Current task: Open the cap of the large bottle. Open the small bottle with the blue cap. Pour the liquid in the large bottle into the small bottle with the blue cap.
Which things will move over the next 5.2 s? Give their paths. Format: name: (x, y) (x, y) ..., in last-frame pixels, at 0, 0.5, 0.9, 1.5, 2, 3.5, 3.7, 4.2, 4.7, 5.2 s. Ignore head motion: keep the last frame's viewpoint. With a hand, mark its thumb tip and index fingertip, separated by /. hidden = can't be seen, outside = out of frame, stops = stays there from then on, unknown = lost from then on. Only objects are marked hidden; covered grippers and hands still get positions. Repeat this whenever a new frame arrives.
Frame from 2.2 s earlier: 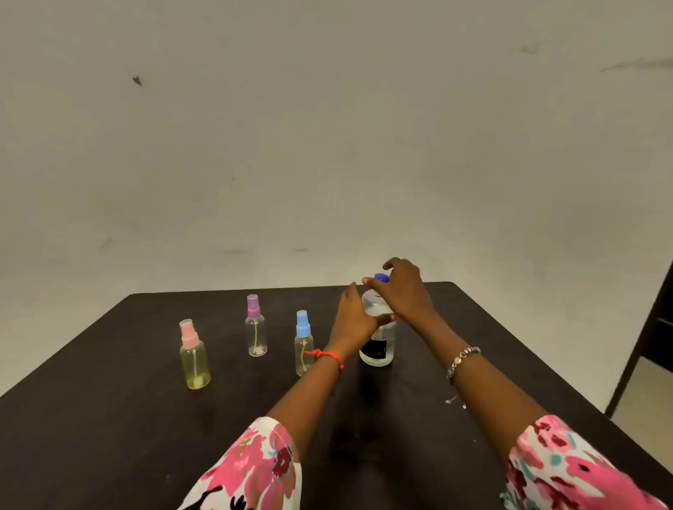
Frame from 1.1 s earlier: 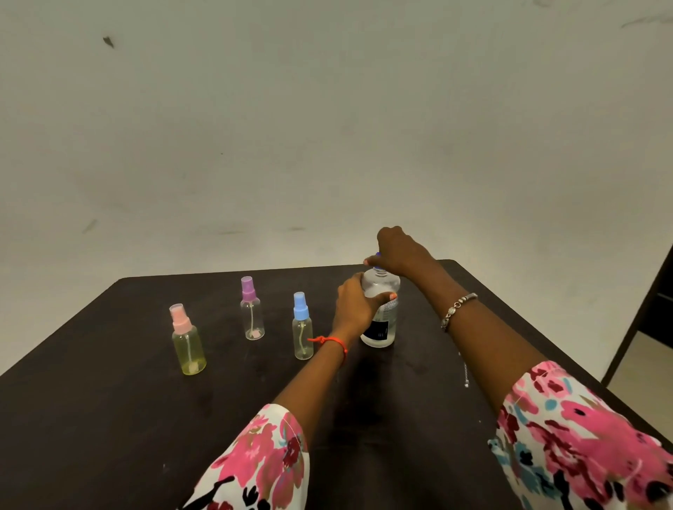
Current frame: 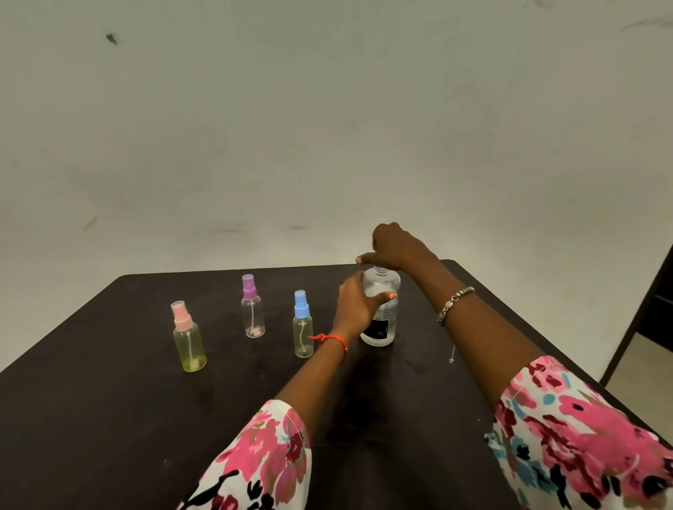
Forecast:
dark blue screw cap: hidden (378, 255) (416, 290) (420, 367) hidden hidden (418, 372) stops
light blue spray cap with tube: (301, 304) (301, 304) (301, 304) (301, 304) (301, 304) (304, 288) (325, 263) (332, 350) (331, 357) (335, 360)
left hand: (393, 291)/(373, 274) (393, 291)/(372, 274) (394, 303)/(364, 276) (347, 348)/(345, 352) (318, 340)/(286, 319) (316, 336)/(312, 322) (315, 335)/(309, 322) (312, 334)/(302, 323) (312, 332)/(303, 321) (315, 318)/(307, 306)
right hand: (360, 261)/(373, 247) (373, 263)/(375, 257) (411, 294)/(413, 294) (399, 372)/(420, 350) (299, 306)/(318, 300) (305, 294)/(307, 292) (329, 257)/(328, 258) (326, 354)/(335, 342) (340, 329)/(351, 327) (357, 297)/(388, 282)

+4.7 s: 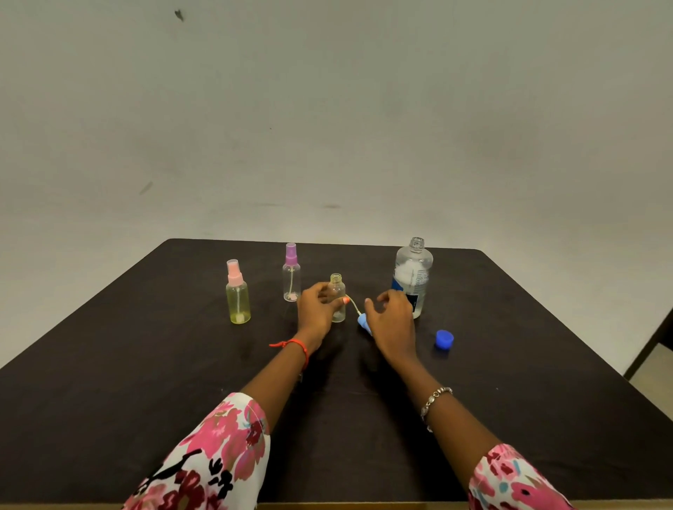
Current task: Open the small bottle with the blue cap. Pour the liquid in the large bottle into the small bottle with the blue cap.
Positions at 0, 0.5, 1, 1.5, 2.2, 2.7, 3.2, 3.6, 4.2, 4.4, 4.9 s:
large clear bottle with blue label: (411, 280) (410, 281) (402, 249) (400, 229) stops
small clear yellowish bottle: (336, 299) (341, 286) (340, 272) (337, 265) (336, 264) (334, 267) stops
left hand: (347, 299)/(339, 288) (351, 287)/(344, 275) (351, 270)/(334, 257) (350, 264)/(331, 247) (350, 261)/(330, 245) (348, 264)/(328, 246) stops
right hand: (373, 298)/(383, 297) (390, 271)/(419, 261) (381, 265)/(400, 224) (377, 255)/(379, 205) (373, 253)/(371, 201) (375, 255)/(371, 204) stops

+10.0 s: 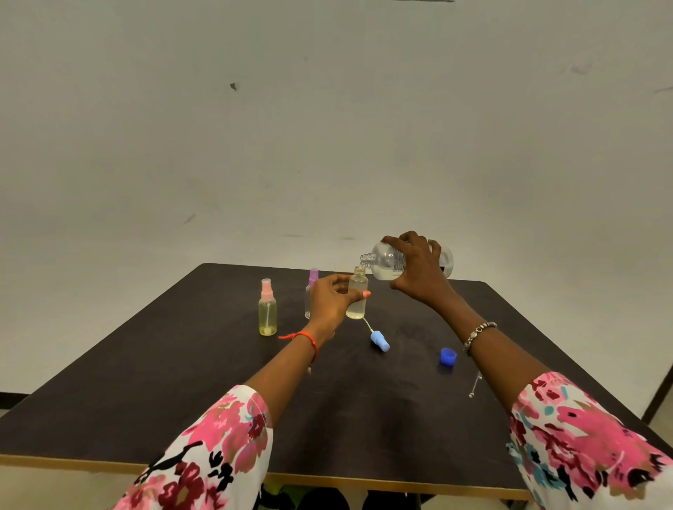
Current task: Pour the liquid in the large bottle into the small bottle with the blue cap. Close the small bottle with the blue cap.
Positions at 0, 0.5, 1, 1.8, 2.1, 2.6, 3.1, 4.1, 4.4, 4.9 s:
large clear bottle with blue label: (408, 261) (408, 266) (399, 277) (413, 301) stops
small clear yellowish bottle: (357, 293) (359, 296) (358, 298) (350, 306) (349, 305) (352, 303) (349, 304) (346, 301) (348, 303) (352, 301)
light blue spray cap with tube: (380, 341) (380, 341) (380, 341) (380, 341) (380, 341) (380, 341) (382, 314) (383, 241) (376, 248) (356, 266)
left hand: (368, 294)/(352, 280) (370, 296)/(355, 282) (367, 298)/(353, 285) (359, 306)/(348, 294) (358, 304)/(348, 293) (362, 302)/(350, 291) (357, 302)/(345, 290) (355, 299)/(341, 286) (358, 301)/(343, 286) (361, 298)/(346, 282)
right hand: (391, 280)/(384, 242) (391, 287)/(386, 246) (382, 289)/(396, 253) (399, 298)/(424, 283) (400, 298)/(427, 284) (379, 298)/(388, 293) (379, 313)/(386, 314) (384, 233)/(380, 238) (372, 245)/(370, 248) (354, 268)/(355, 263)

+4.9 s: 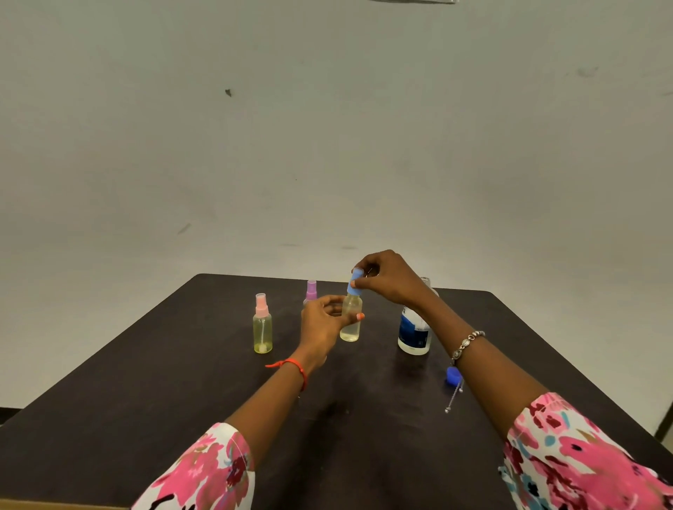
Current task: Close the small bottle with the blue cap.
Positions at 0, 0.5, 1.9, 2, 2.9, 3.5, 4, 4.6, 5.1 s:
small clear yellowish bottle: (351, 318) (352, 320) (353, 321) (353, 320) (354, 321) (351, 321) (354, 322) (354, 329) (362, 327)
light blue spray cap with tube: (355, 282) (355, 285) (356, 286) (356, 285) (357, 287) (354, 286) (357, 287) (355, 296) (364, 299)
left hand: (361, 315)/(345, 298) (363, 316)/(348, 300) (362, 317)/(347, 299) (362, 316)/(347, 299) (365, 318)/(347, 300) (362, 318)/(347, 300) (363, 319)/(347, 300) (360, 327)/(350, 311) (361, 344)/(341, 319)
right hand: (353, 283)/(354, 278) (347, 282)/(355, 274) (346, 295)/(352, 276) (349, 299)/(352, 273) (348, 295)/(356, 292) (344, 294)/(352, 291) (348, 295)/(357, 298) (344, 309)/(354, 301) (355, 311)/(367, 300)

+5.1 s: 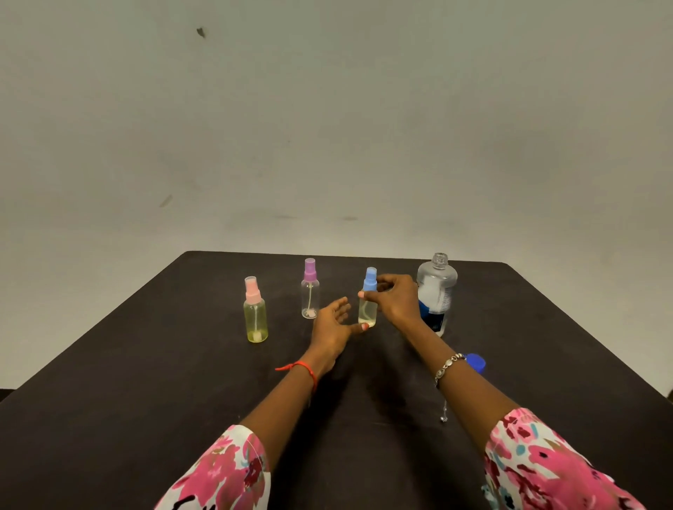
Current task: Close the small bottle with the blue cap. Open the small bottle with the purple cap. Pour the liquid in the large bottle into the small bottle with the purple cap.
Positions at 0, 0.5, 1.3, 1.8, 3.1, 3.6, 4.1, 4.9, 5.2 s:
small clear colourless bottle: (310, 299) (310, 299) (310, 299) (302, 300) (334, 341) (332, 343) (303, 341) (314, 333) (319, 335)
purple spray cap with tube: (310, 269) (310, 269) (310, 269) (311, 270) (346, 278) (348, 282) (361, 267) (357, 352) (357, 353)
left hand: (368, 330)/(345, 300) (370, 338)/(350, 310) (320, 306)/(293, 284) (319, 303)/(309, 290) (346, 323)/(332, 301) (345, 329)/(331, 307) (317, 334)/(304, 315) (326, 321)/(310, 307) (330, 322)/(313, 308)
right hand: (360, 292)/(373, 279) (357, 292)/(376, 279) (306, 277)/(318, 262) (303, 277)/(313, 276) (325, 294)/(335, 279) (333, 296)/(341, 292) (363, 269)/(355, 268) (352, 361)/(344, 346) (349, 363)/(344, 342)

